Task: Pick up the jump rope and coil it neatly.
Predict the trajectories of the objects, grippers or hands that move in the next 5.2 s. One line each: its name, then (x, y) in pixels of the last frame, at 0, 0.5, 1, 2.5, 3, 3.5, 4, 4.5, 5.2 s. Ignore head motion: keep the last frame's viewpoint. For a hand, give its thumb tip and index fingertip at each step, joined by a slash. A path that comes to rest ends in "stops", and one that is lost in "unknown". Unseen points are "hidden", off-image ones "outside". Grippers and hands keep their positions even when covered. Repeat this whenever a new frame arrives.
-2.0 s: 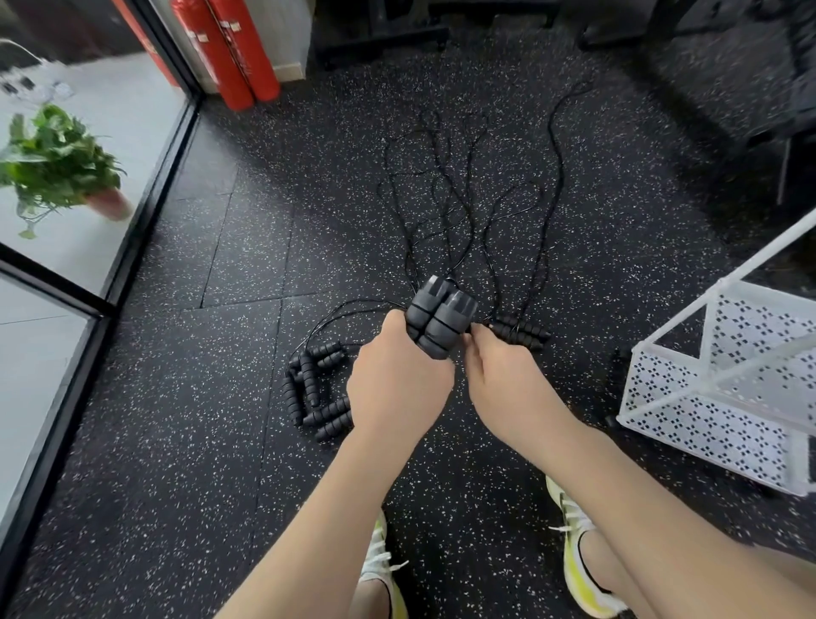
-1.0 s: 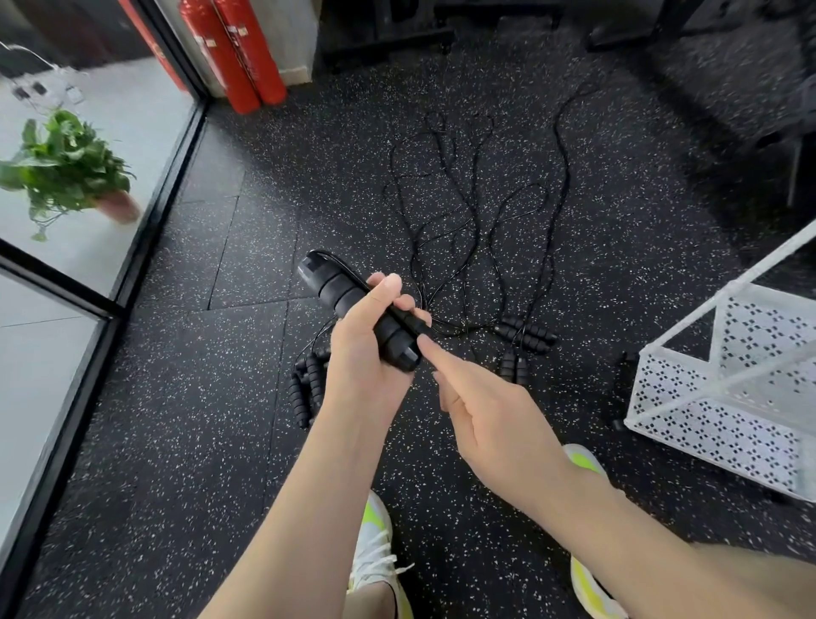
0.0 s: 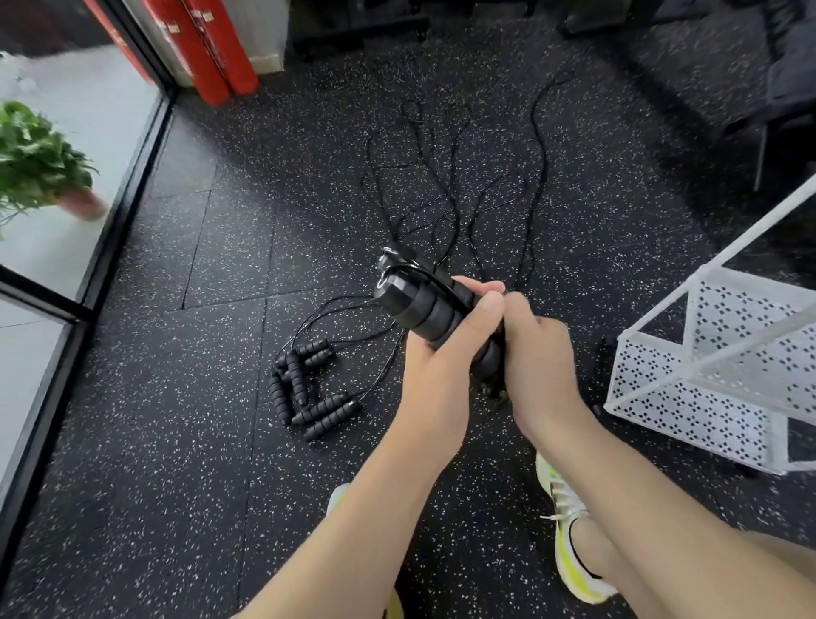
black jump rope with foam handles: (441, 313) (468, 367) (449, 365) (424, 366) (451, 399) (422, 339) (407, 347) (425, 387) (460, 396)
left hand: (500, 304)/(492, 294) (466, 405)/(465, 329) (425, 383)/(426, 358) (395, 380)/(402, 351) (422, 404)/(447, 361) (408, 355)/(412, 326) (377, 365)/(379, 333) (406, 383)/(416, 355) (426, 392)/(456, 355)
right hand: (500, 298)/(485, 347) (497, 301)/(518, 354) (470, 297)/(512, 361) (457, 378)/(453, 383) (492, 349)/(484, 340) (462, 344)/(451, 376) (449, 389)/(443, 386) (447, 397)/(445, 381) (498, 350)/(488, 345)

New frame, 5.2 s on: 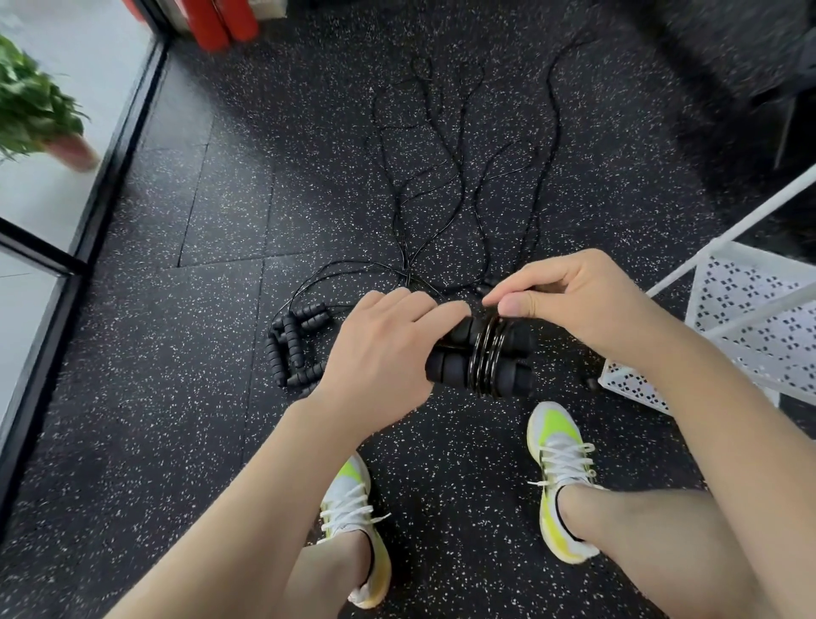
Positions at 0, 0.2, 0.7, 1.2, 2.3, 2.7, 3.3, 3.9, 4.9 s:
black jump rope with foam handles: (456, 354) (448, 328) (422, 277) (412, 307) (456, 356) (427, 330) (395, 297) (375, 311) (426, 316)
left hand: (422, 349)/(454, 314) (415, 326)/(442, 291) (392, 296)/(397, 254) (384, 320)/(391, 283) (423, 350)/(451, 318) (390, 344)/(411, 303) (363, 318)/(367, 277) (341, 332)/(348, 296) (395, 338)/(409, 291)
right hand: (498, 307)/(488, 301) (490, 286)/(473, 283) (447, 316)/(431, 326) (441, 326)/(429, 323) (480, 316)/(472, 311) (469, 315)/(471, 308) (491, 350)/(498, 353) (531, 257)/(521, 267) (485, 261)/(464, 296)

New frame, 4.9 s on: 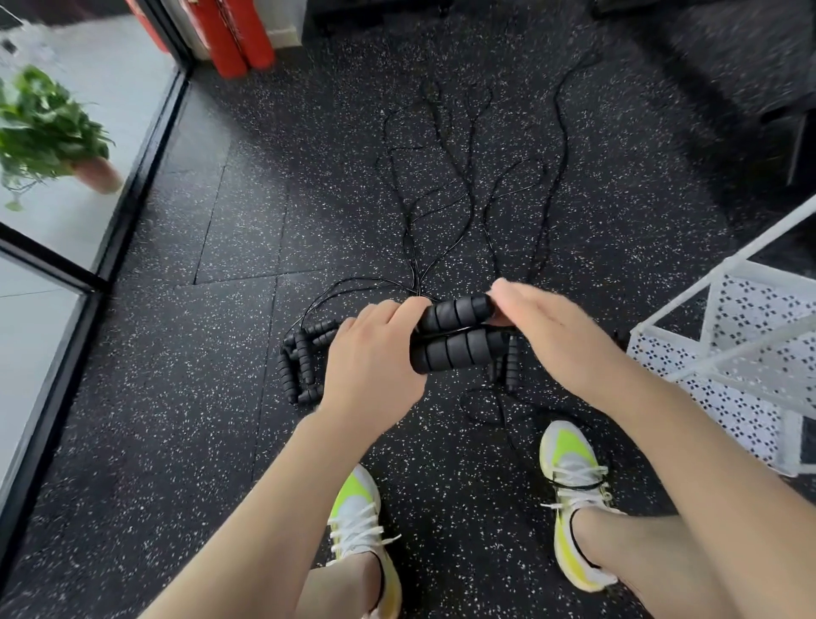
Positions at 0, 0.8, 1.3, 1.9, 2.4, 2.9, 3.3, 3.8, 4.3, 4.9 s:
black jump rope with foam handles: (437, 338) (447, 325) (416, 311) (465, 370) (470, 356) (432, 306) (412, 317) (456, 377) (465, 370) (427, 300)
left hand: (406, 359)/(420, 313) (445, 346)/(437, 317) (392, 329)/(391, 312) (434, 380)/(448, 352) (451, 374)/(471, 328) (409, 327)/(407, 305) (388, 337)/(384, 315) (425, 382)/(448, 354) (439, 364)/(464, 332) (399, 318)/(405, 290)
right hand: (496, 285)/(476, 319) (500, 270)/(505, 322) (458, 349)/(478, 369) (492, 373)/(497, 350) (513, 300)/(501, 302) (467, 326)/(464, 363) (455, 368)/(430, 344) (481, 365)/(477, 356) (505, 320)/(487, 318) (457, 344)/(448, 367)

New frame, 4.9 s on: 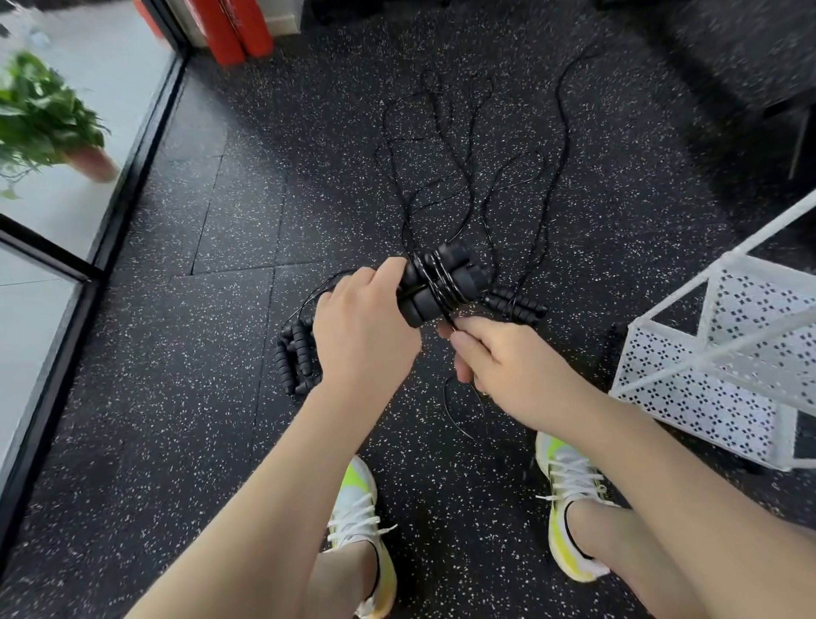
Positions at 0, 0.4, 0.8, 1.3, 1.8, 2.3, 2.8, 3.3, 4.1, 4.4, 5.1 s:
black jump rope with foam handles: (425, 290) (420, 313) (422, 317) (471, 382) (473, 354) (436, 302) (429, 316) (474, 371) (479, 330) (453, 296) (459, 288)
left hand: (396, 308)/(402, 279) (395, 333)/(396, 306) (394, 337)/(396, 313) (437, 383)/(460, 357) (453, 360)/(471, 314) (411, 322)/(408, 303) (405, 331)/(397, 313) (434, 369)/(449, 344) (457, 352)/(463, 288) (443, 326)/(419, 272) (457, 329)/(438, 280)
right hand: (454, 334)/(445, 357) (445, 376)/(472, 393) (441, 383)/(466, 406) (473, 355)/(483, 336) (493, 313)/(482, 311) (443, 342)/(448, 370) (434, 370)/(448, 389) (468, 344)/(482, 337) (508, 322)/(493, 316) (454, 354)/(445, 345) (473, 305)/(483, 353)

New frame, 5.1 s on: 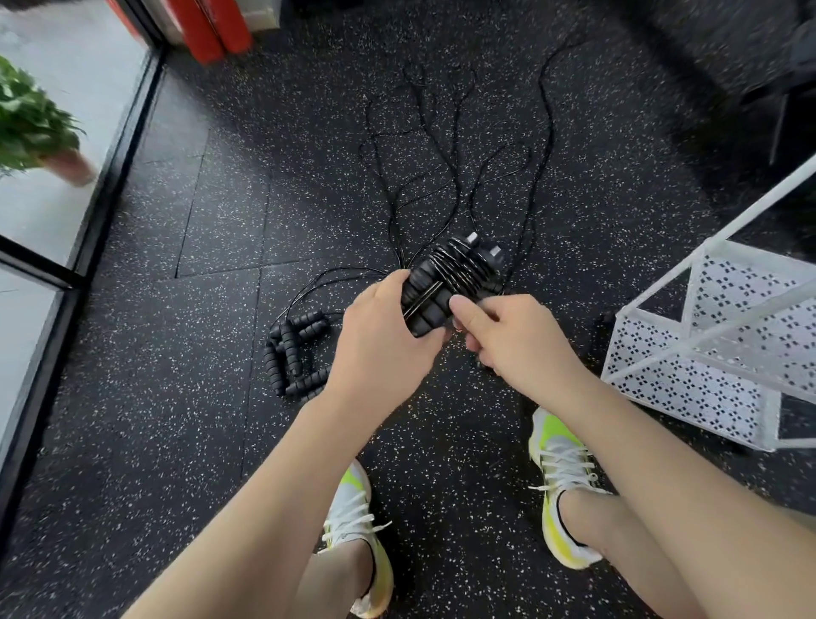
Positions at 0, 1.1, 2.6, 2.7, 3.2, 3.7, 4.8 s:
black jump rope with foam handles: (440, 283) (461, 360) (423, 291) (428, 303) (459, 364) (490, 335) (463, 270)
left hand: (439, 325)/(419, 276) (426, 388)/(453, 330) (410, 333)/(402, 264) (407, 341)/(406, 274) (426, 378)/(456, 321) (458, 391)/(473, 294) (424, 328)/(419, 263)
right hand: (455, 300)/(466, 347) (465, 339)/(468, 321) (450, 343)/(433, 331) (446, 343)/(428, 329) (459, 346)/(467, 330) (486, 292)/(476, 295) (436, 273)/(452, 326)

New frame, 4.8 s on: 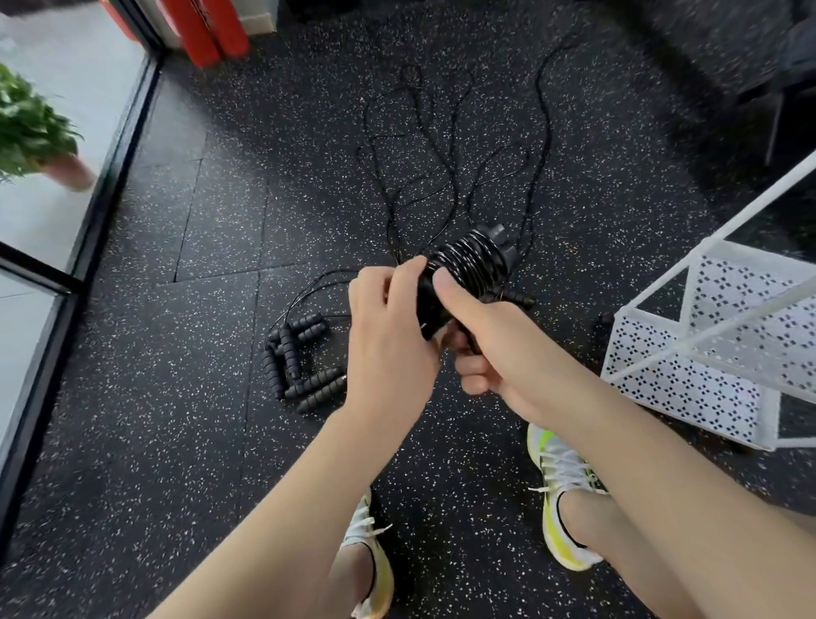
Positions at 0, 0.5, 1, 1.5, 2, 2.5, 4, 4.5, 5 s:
black jump rope with foam handles: (459, 273) (452, 266) (428, 248) (447, 256) (450, 255) (449, 266) (432, 251) (421, 255) (420, 249)
left hand: (421, 332)/(415, 267) (451, 310)/(424, 280) (427, 292)/(398, 265) (446, 300)/(419, 268) (447, 303)/(420, 272) (448, 308)/(422, 281) (418, 286)/(401, 257) (404, 283)/(411, 258) (411, 286)/(392, 241)
right hand: (432, 277)/(449, 330) (448, 282)/(451, 318) (453, 290)/(438, 279) (462, 289)/(465, 279) (467, 291)/(463, 269) (461, 301)/(457, 285) (462, 275)/(470, 319) (460, 293)/(474, 326) (457, 297)/(442, 271)

